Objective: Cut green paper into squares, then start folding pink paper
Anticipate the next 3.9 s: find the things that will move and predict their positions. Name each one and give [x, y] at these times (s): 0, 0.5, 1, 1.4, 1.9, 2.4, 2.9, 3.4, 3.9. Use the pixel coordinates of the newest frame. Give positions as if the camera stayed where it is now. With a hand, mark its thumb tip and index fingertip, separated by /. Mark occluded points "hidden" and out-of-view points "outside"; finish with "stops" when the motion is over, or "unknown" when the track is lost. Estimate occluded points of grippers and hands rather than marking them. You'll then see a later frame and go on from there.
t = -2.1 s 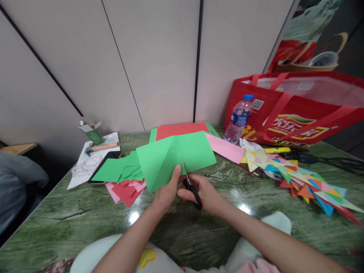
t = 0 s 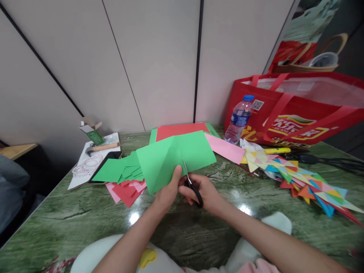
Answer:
black-handled scissors: [191, 184] [191, 184] [192, 183] [193, 183] [193, 183] [195, 178] [197, 200] [189, 197] [195, 198]
green paper sheet: [173, 158] [173, 158] [178, 159] [177, 160] [177, 160] [159, 160] [164, 161] [164, 159] [171, 161]
green paper square: hidden hidden hidden hidden hidden [208, 153] [232, 183] [230, 185] [229, 186]
left hand: [177, 167]/[174, 164] [176, 167]/[174, 165] [181, 170]/[183, 176] [181, 170]/[181, 170] [181, 170]/[185, 177] [176, 164]/[182, 158] [178, 166]/[180, 172] [178, 169]/[175, 175] [178, 171]/[171, 171]
right hand: [178, 190]/[181, 189] [179, 189]/[182, 190] [179, 190]/[184, 188] [179, 190]/[186, 190] [179, 187]/[185, 190] [183, 178]/[186, 183] [207, 205]/[196, 194] [196, 197]/[191, 196] [229, 181]/[228, 166]

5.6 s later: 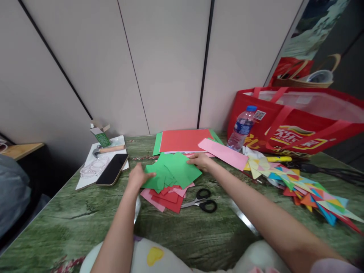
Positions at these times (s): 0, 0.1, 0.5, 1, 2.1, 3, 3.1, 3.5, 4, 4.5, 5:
green paper square: hidden [179, 171] [180, 183] hidden hidden hidden hidden hidden hidden hidden hidden
stack of green, red and pink paper squares: [169, 180] [169, 180] [172, 187] [170, 190] [175, 174] [183, 163] [183, 166] [188, 150] [183, 159] [183, 160] [182, 163]
left hand: [155, 174]/[143, 165] [158, 178]/[147, 166] [163, 188]/[154, 166] [164, 193]/[154, 165] [159, 165]/[147, 155] [175, 166]/[162, 151] [177, 168]/[171, 158] [179, 169]/[172, 156] [178, 169]/[172, 159] [179, 169]/[173, 159] [181, 170]/[175, 162]

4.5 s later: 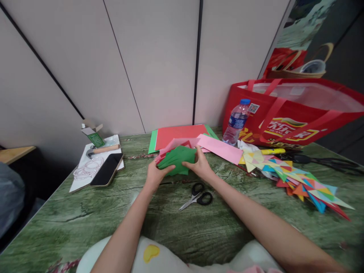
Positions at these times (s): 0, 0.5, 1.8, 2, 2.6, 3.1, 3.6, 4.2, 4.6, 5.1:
left hand: [174, 167]/[169, 157] [176, 167]/[170, 160] [175, 172]/[172, 164] [174, 168]/[170, 162] [167, 160]/[155, 145] [164, 158]/[163, 150] [174, 167]/[166, 152] [170, 162]/[167, 156] [169, 166]/[166, 154] [171, 165]/[160, 152]
right hand: [182, 165]/[189, 146] [181, 161]/[187, 144] [183, 166]/[185, 140] [182, 164]/[184, 147] [186, 162]/[187, 152] [186, 162]/[187, 148] [187, 167]/[187, 156] [182, 165]/[183, 152] [185, 166]/[186, 153] [190, 163]/[189, 154]

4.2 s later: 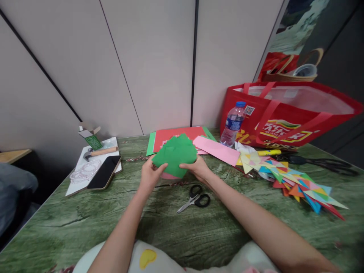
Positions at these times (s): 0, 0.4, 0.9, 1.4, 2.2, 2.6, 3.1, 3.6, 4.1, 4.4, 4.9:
stack of green, red and pink paper squares: [176, 156] [175, 167] [179, 163] [176, 166] [178, 164] [179, 165] [181, 165] [182, 169] [184, 167] [182, 169] [185, 167]
left hand: [168, 164]/[164, 158] [166, 168]/[164, 156] [169, 167]/[158, 154] [174, 168]/[159, 147] [173, 169]/[167, 151] [176, 170]/[170, 151] [176, 171]/[175, 155] [177, 174]/[178, 158] stops
right hand: [180, 167]/[181, 154] [183, 168]/[184, 155] [187, 165]/[187, 156] [183, 165]/[187, 153] [181, 166]/[187, 149] [181, 152]/[183, 147] [196, 149]/[190, 147] [181, 152]/[183, 153] [193, 144]/[191, 146] [178, 153]/[179, 154] [196, 146]/[192, 151]

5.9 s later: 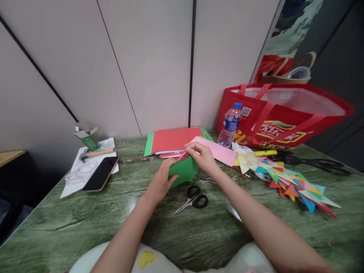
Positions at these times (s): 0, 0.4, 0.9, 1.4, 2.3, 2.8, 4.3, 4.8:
stack of green, red and pink paper squares: [183, 169] [183, 169] [184, 169] [182, 170] [172, 167] [170, 168] [170, 171] [168, 171]
left hand: [176, 175]/[176, 162] [177, 175]/[176, 160] [178, 177]/[179, 160] [175, 173]/[178, 162] [167, 167]/[159, 151] [160, 159]/[157, 153] [163, 158]/[155, 156] [155, 159]/[158, 164]
right hand: [186, 149]/[186, 152] [195, 145]/[191, 150] [187, 150]/[186, 152] [189, 152]/[186, 150] [178, 172]/[178, 161] [175, 175]/[177, 156] [178, 154]/[176, 162] [179, 155]/[177, 164]

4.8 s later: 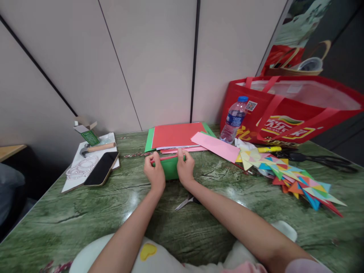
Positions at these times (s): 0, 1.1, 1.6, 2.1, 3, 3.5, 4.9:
stack of green, red and pink paper squares: [169, 167] [165, 163] [164, 166] [165, 167] [165, 165] [165, 164] [131, 158]
left hand: [155, 154]/[159, 160] [154, 152]/[153, 156] [147, 155]/[154, 157] [149, 153]/[155, 161] [147, 153]/[152, 162] [154, 153]/[154, 161] [136, 160]/[119, 158]
right hand: [180, 151]/[178, 160] [170, 168]/[168, 151] [169, 170]/[169, 151] [169, 170]/[173, 150] [169, 172]/[173, 152] [173, 170]/[171, 160] [206, 153]/[213, 137]

